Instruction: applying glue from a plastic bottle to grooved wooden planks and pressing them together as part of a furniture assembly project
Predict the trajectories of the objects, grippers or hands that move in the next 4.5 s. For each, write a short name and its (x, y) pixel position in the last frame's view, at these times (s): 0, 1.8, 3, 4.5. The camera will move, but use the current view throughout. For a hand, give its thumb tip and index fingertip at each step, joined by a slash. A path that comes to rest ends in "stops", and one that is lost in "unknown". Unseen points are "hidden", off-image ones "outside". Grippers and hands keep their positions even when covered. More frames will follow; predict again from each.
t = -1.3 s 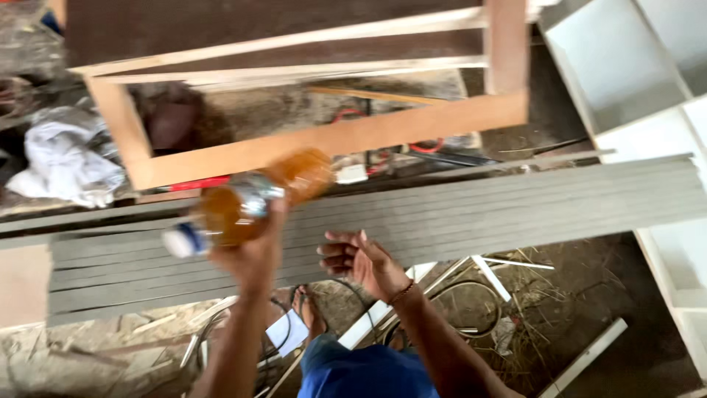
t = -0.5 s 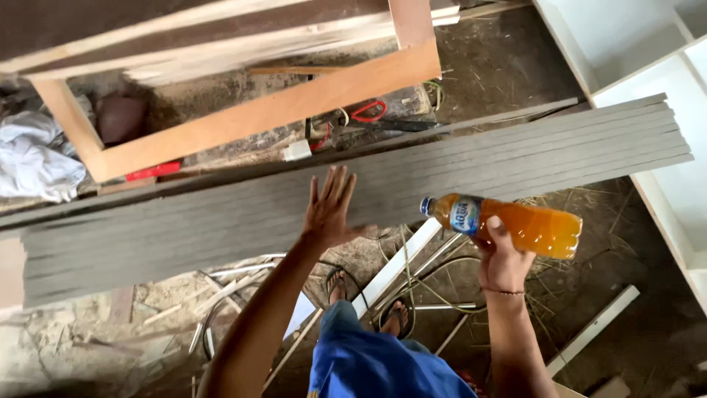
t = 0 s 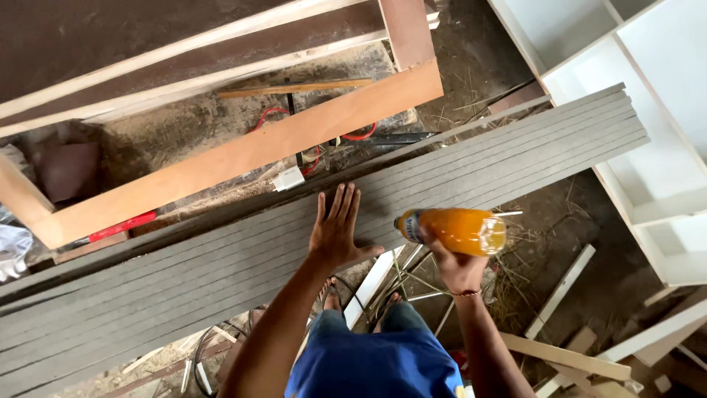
small plastic bottle of amber glue with a white cap: (453, 230) (528, 165) (412, 240) (431, 249)
right hand: (419, 236)/(446, 212) (497, 172)/(514, 167) (397, 244)/(413, 210) (430, 250)/(442, 210)

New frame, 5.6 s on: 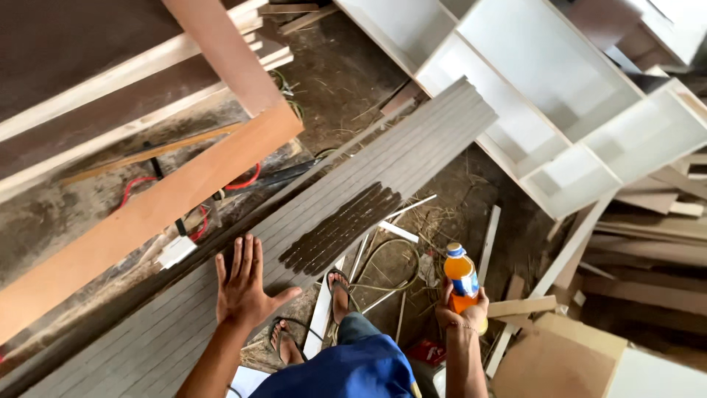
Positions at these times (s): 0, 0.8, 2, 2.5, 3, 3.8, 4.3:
small plastic bottle of amber glue with a white cap: (463, 282) (522, 270) (559, 108) (512, 81) (459, 83) (501, 49) (484, 59)
left hand: (298, 292)/(255, 239) (337, 241)/(324, 217) (459, 163)/(425, 115) stops
right hand: (481, 286)/(457, 279) (547, 272)/(512, 262) (574, 95)/(560, 102) (496, 85)/(507, 74) (445, 90)/(463, 86) (507, 49)/(494, 43) (469, 70)/(481, 60)

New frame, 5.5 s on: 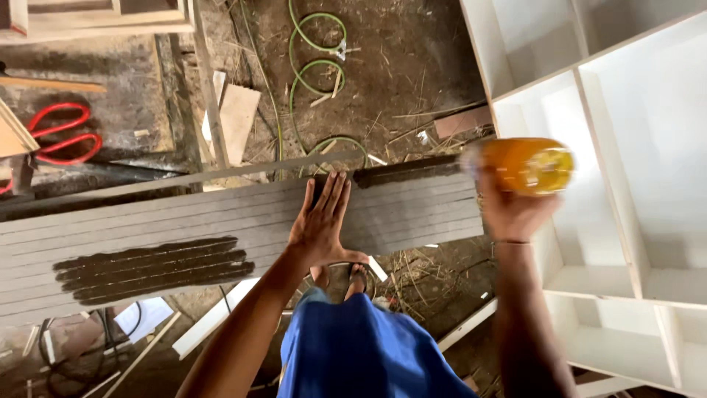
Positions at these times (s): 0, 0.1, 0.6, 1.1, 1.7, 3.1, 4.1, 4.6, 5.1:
small plastic bottle of amber glue with a white cap: (519, 165) (450, 178) (550, 155) (403, 165) (471, 167) (541, 166) (541, 179) (424, 199) (535, 171)
right hand: (516, 168)/(519, 155) (418, 182)/(442, 172) (513, 163)/(546, 156) (377, 171)/(406, 163) (440, 164)/(466, 159) (509, 167)/(549, 169) (512, 187)/(550, 176) (403, 210)/(430, 187) (501, 176)/(536, 174)

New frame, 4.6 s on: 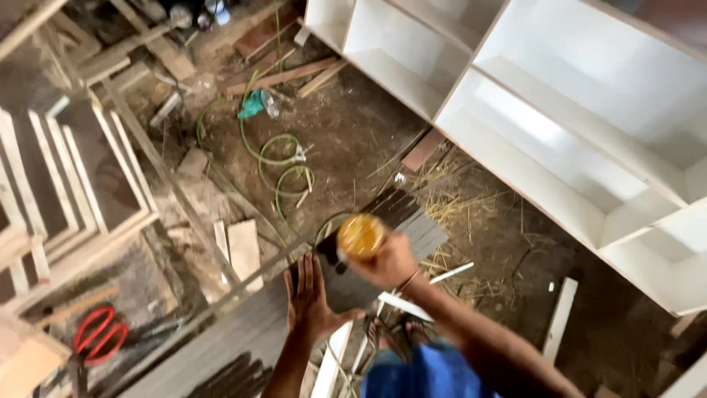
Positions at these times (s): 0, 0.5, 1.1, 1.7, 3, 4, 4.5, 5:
small plastic bottle of amber glue with a white cap: (360, 238) (437, 167) (350, 262) (397, 227) (463, 204) (387, 284) (405, 272) (491, 214)
right hand: (346, 255)/(361, 226) (415, 186)/(443, 168) (339, 273)/(357, 261) (380, 236)/(399, 222) (434, 221)/(460, 206) (367, 297)/(393, 292) (390, 283)/(410, 257) (456, 234)/(491, 224)

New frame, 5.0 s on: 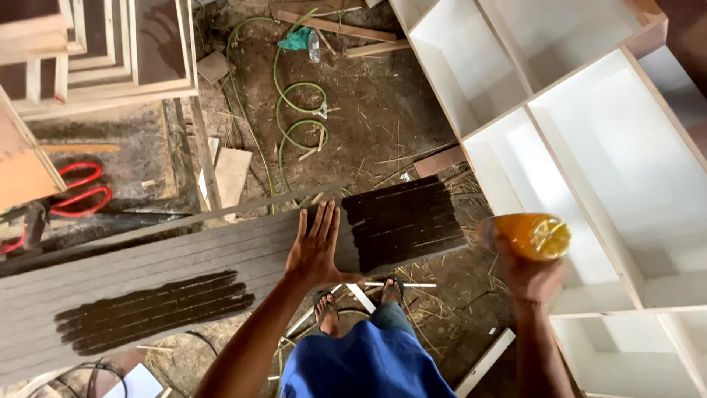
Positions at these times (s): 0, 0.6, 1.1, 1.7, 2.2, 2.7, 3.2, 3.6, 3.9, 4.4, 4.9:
small plastic bottle of amber glue with a white cap: (527, 237) (526, 234) (410, 230) (469, 206) (499, 200) (380, 212) (510, 178) (394, 178) (504, 154) (411, 243) (571, 223)
right hand: (487, 241)/(519, 246) (495, 242)/(523, 238) (387, 237)/(410, 228) (445, 213)/(480, 202) (467, 206)/(504, 202) (359, 223)/(383, 224) (472, 184)/(504, 179) (373, 189)/(396, 174) (476, 166)/(504, 155) (388, 249)/(413, 248) (557, 211)/(570, 211)

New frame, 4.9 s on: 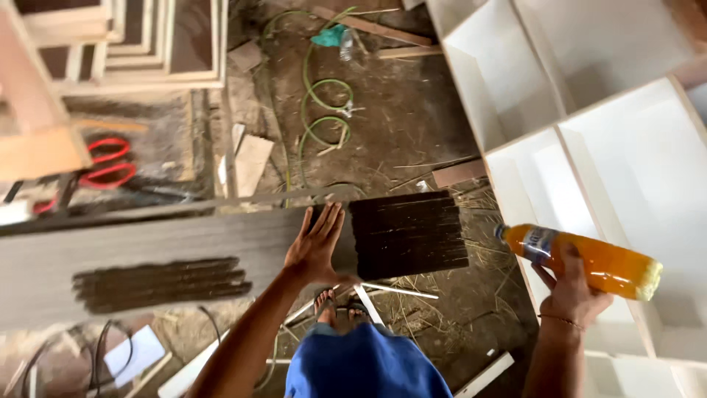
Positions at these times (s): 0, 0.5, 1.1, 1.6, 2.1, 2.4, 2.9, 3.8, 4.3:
small plastic bottle of amber glue with a white cap: (580, 261) (483, 227) (283, 256) (86, 280) outside outside outside outside outside
left hand: (359, 288)/(343, 212) (306, 328)/(283, 305) outside outside outside outside outside outside outside
right hand: (566, 247)/(582, 248) (502, 213)/(478, 219) (284, 249)/(281, 239) (66, 272)/(96, 257) outside outside outside outside outside

